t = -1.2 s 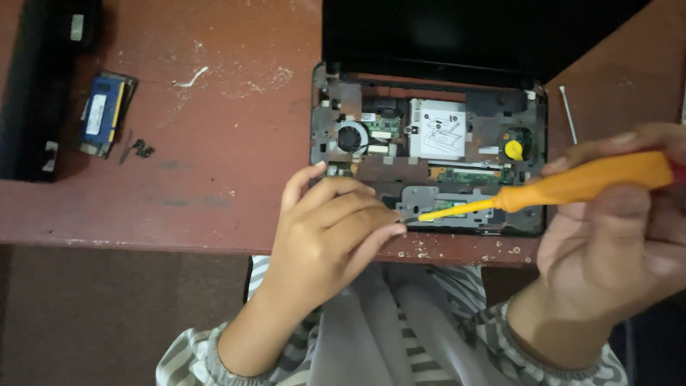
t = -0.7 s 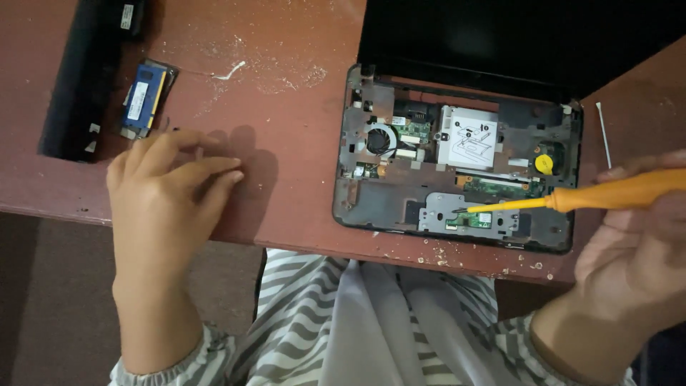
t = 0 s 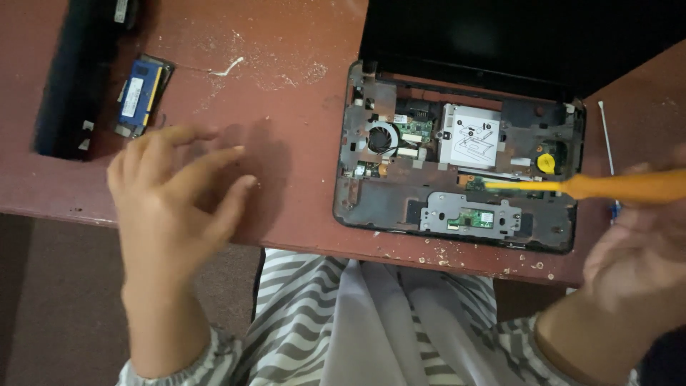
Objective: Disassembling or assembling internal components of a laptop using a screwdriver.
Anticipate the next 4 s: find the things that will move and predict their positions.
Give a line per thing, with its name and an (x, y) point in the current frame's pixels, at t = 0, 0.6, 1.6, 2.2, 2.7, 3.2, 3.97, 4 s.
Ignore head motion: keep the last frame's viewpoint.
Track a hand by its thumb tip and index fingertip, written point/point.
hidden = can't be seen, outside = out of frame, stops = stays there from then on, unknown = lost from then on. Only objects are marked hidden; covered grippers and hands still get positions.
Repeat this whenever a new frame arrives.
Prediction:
yellow screwdriver with red cap: (613, 188) (545, 193) (540, 192) (490, 234) (501, 192) (504, 211) (513, 206) (512, 206)
left hand: (256, 179)/(246, 158) (404, 233)/(404, 213) stops
right hand: (668, 215)/(675, 181) (582, 199)/(621, 152) (574, 197)/(614, 153) (477, 253)/(520, 207) (510, 216)/(514, 192) (542, 231)/(522, 215) (544, 209)/(540, 194) (547, 210)/(544, 197)

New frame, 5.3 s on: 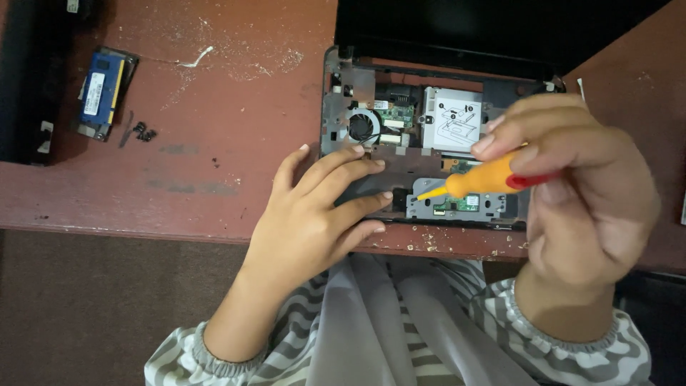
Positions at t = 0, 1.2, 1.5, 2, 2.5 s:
yellow screwdriver with red cap: (485, 179) (485, 172) (485, 175) (492, 177) (505, 185)
right hand: (541, 176)/(514, 163) (510, 180)/(533, 148) (527, 179)/(523, 163) (521, 180)/(536, 152) (523, 193)/(537, 178)

